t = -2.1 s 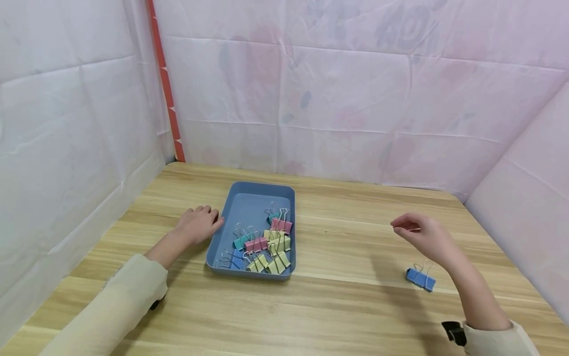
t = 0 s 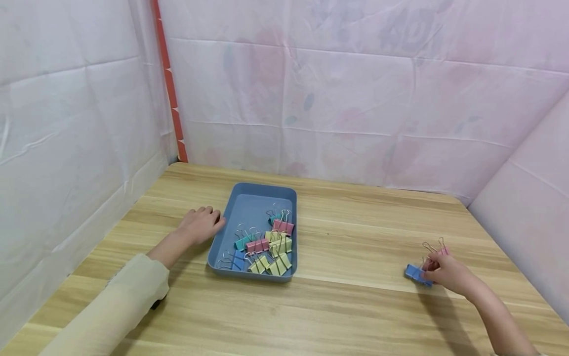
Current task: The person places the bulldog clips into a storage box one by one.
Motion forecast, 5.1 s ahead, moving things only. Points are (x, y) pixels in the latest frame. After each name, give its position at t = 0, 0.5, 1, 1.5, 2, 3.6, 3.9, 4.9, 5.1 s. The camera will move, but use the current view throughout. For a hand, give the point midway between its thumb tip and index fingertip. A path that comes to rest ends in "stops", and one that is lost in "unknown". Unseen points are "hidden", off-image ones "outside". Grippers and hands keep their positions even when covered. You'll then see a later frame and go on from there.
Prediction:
blue bulldog clip: (418, 275) (413, 269) (405, 265) (394, 259) (385, 254) (348, 234) (341, 232) (323, 226) (318, 224)
right hand: (437, 278) (430, 271) (420, 266) (410, 262) (401, 256) (362, 236) (356, 233) (337, 227) (333, 225)

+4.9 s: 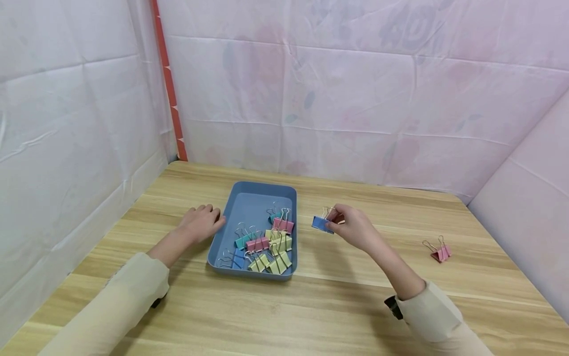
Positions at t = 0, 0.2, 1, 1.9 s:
blue bulldog clip: (323, 224) (318, 223) (306, 217) hidden
right hand: (337, 225) (333, 224) (320, 219) unknown

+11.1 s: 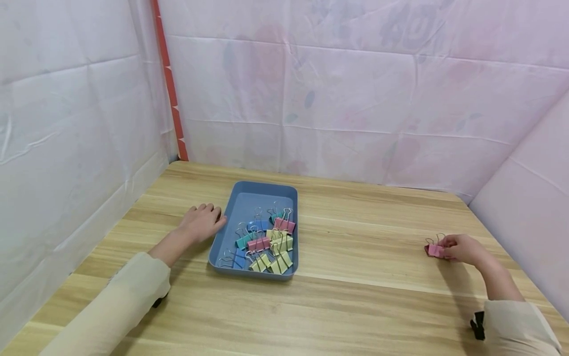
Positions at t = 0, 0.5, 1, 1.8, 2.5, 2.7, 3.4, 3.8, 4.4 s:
pink bulldog clip: hidden hidden hidden (422, 236) (419, 235) (418, 234) (406, 227) (393, 223) (377, 220)

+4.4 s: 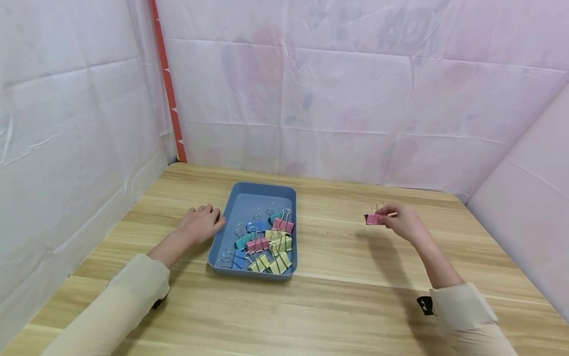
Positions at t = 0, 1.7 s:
pink bulldog clip: (375, 220) (323, 204)
right hand: (389, 218) (337, 202)

